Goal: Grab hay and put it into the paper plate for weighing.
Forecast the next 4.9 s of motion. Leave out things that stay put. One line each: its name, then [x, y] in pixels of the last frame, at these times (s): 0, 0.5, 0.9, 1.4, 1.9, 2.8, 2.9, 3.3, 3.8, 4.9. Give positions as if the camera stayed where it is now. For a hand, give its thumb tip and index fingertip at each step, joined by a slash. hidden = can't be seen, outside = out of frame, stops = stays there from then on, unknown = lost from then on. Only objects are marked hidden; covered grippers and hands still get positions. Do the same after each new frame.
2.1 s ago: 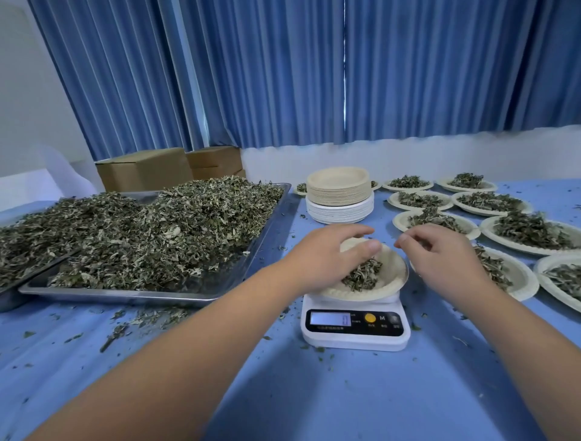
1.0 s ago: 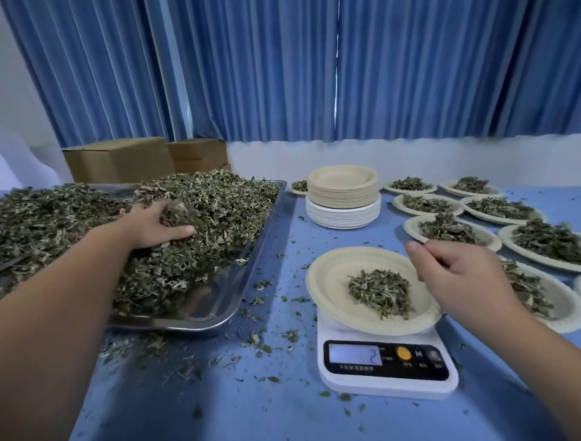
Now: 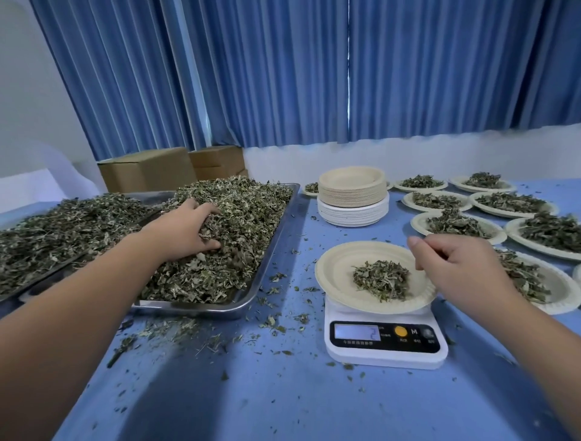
large handful of hay: hidden [204, 219] [211, 190] [351, 235] [370, 266] stops
pinch of hay: hidden hidden hidden hidden hidden hidden hidden hidden [380, 249] [224, 220]
left hand: [223, 245]/[219, 211] [200, 227]/[205, 203] [222, 191]/[223, 186] [376, 224]/[370, 214] [387, 236]/[384, 219] [239, 227]/[248, 225] [232, 231]/[237, 224] [296, 224]/[302, 212] [397, 258]/[395, 243] [231, 217]/[235, 214]
right hand: [410, 238]/[426, 272] [412, 238]/[427, 273] [412, 239]/[427, 271] [417, 237]/[432, 271] [420, 234]/[435, 267] [424, 237]/[437, 267] [423, 236]/[435, 267] [418, 237]/[428, 263] [421, 234]/[434, 263] [415, 240]/[424, 265]

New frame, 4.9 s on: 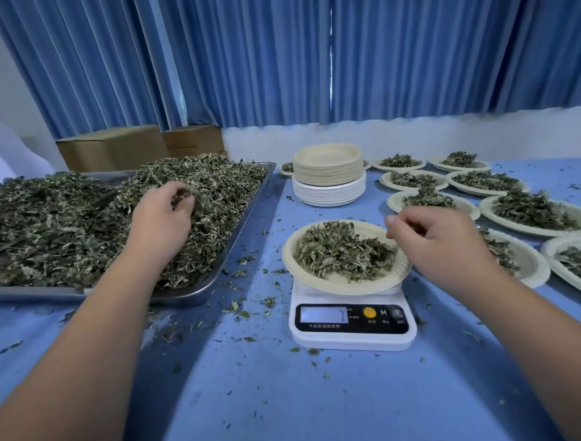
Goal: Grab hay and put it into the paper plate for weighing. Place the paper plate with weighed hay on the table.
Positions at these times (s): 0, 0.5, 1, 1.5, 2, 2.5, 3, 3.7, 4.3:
beige paper plate: [346, 256] [346, 256] [347, 256] [390, 245] outside outside outside outside hidden
large handful of hay: [339, 248] [339, 248] [342, 249] [385, 236] outside outside outside outside hidden
left hand: [191, 194]/[196, 191] [271, 217]/[275, 214] [294, 237]/[292, 229] [327, 235]/[328, 208] outside outside outside [289, 213]/[306, 215] [291, 231]/[302, 235]
right hand: [388, 216]/[397, 242] [407, 210]/[413, 233] [402, 231]/[413, 260] [456, 224]/[448, 221] outside outside outside [448, 224]/[440, 235] [320, 165]/[324, 153]

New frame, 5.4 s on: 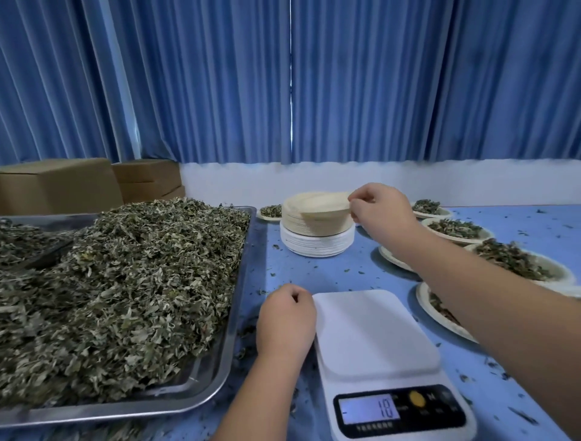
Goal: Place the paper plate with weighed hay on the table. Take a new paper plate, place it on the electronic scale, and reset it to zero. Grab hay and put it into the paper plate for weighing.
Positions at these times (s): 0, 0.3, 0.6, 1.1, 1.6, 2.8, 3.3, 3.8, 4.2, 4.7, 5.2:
beige paper plate: [325, 203] [354, 246] [362, 301] [370, 325] [367, 318] stops
handful of hay: hidden hidden hidden hidden hidden hidden hidden [185, 295] [297, 251] [370, 312] [370, 312]
left hand: [299, 290]/[310, 297] [279, 264]/[297, 275] [286, 264]/[303, 275] [304, 292]/[301, 276] [291, 280]/[296, 289] [257, 280]/[263, 281] [193, 350]/[206, 311] [190, 302]/[199, 285] [305, 245]/[316, 236] [399, 269]/[379, 240] [364, 250]/[369, 237]
right hand: [357, 202]/[347, 203] [406, 257]/[399, 254] [418, 298]/[408, 293] [424, 311]/[415, 289] [428, 299]/[422, 290] [431, 295]/[422, 293] [429, 297]/[422, 297] stops

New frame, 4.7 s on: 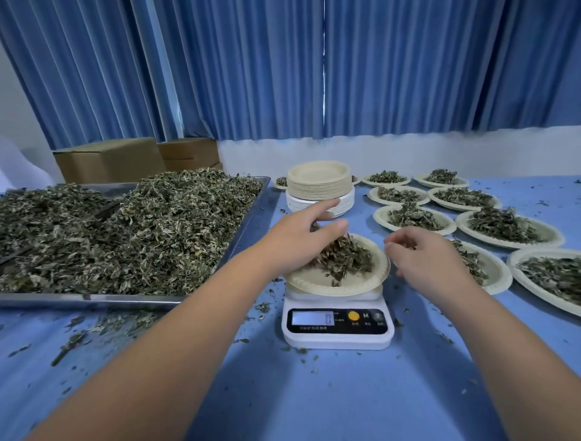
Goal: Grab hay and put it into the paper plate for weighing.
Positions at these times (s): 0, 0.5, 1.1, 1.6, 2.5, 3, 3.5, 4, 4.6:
pinch of hay: hidden hidden hidden hidden [212, 260] [219, 220] [313, 254] hidden hidden
left hand: [347, 216]/[343, 196] [310, 197]/[323, 189] [295, 226]/[313, 214] [209, 242]/[228, 227] [190, 270]/[202, 272] [226, 224]/[228, 215] [327, 260]/[340, 234] [241, 226]/[248, 226] [235, 236]/[217, 247]

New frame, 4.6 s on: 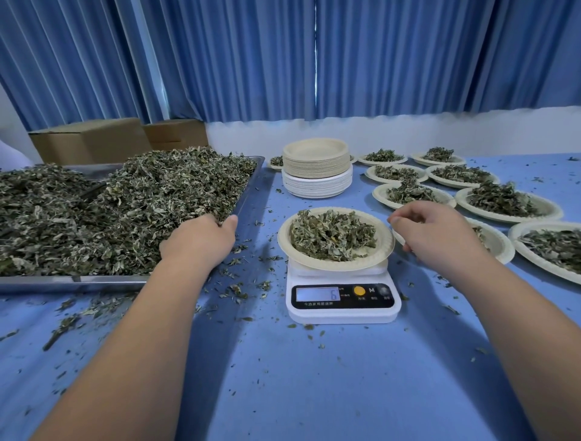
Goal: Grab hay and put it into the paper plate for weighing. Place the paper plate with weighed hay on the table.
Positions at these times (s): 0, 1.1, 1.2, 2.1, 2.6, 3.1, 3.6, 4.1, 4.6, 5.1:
beige paper plate: [336, 238] [341, 233] [345, 225] [416, 130] [480, 113] [507, 161] [496, 159] stops
handful of hay: [334, 234] [338, 228] [342, 220] [414, 122] [479, 105] [504, 156] [493, 155] stops
left hand: [233, 214]/[214, 227] [293, 218]/[293, 239] [290, 218]/[293, 233] [386, 120]/[396, 115] [439, 102]/[446, 100] [445, 128]/[451, 127] [437, 131]/[441, 131] [380, 107]/[389, 104] [296, 142]/[306, 138] [291, 189]/[303, 186]
right hand: [395, 217]/[386, 221] [391, 223]/[386, 234] [400, 221]/[393, 223] [457, 124]/[452, 128] [518, 113]/[514, 114] [517, 164]/[516, 169] [508, 158]/[506, 165] [432, 126]/[432, 124] [358, 155]/[355, 155] [380, 168]/[376, 170]

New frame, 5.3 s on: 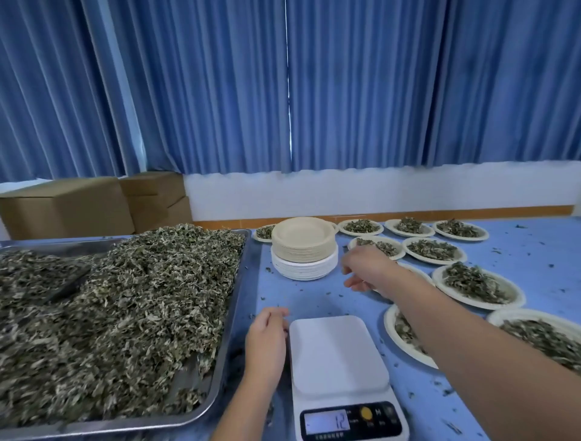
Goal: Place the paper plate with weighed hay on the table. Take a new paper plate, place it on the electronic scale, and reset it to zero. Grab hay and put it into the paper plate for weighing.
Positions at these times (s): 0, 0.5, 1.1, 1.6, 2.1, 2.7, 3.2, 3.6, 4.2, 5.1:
beige paper plate: [303, 233] [300, 233] [298, 233] [298, 231] [295, 222] [336, 312] [337, 345] stops
left hand: [276, 315]/[292, 314] [270, 311]/[279, 306] [271, 312]/[282, 306] [273, 311]/[283, 306] [274, 311]/[283, 305] [267, 304]/[283, 304] [284, 328]/[288, 322] [267, 312]/[278, 315] [220, 335]/[219, 303] [183, 321]/[192, 310]
right hand: [344, 263]/[343, 264] [307, 243]/[303, 245] [304, 244]/[299, 243] [307, 238]/[302, 241] [311, 225]/[304, 225] [380, 306]/[369, 309] [379, 341]/[364, 337] [383, 326]/[372, 315] [395, 316]/[386, 318] [393, 320]/[384, 325]

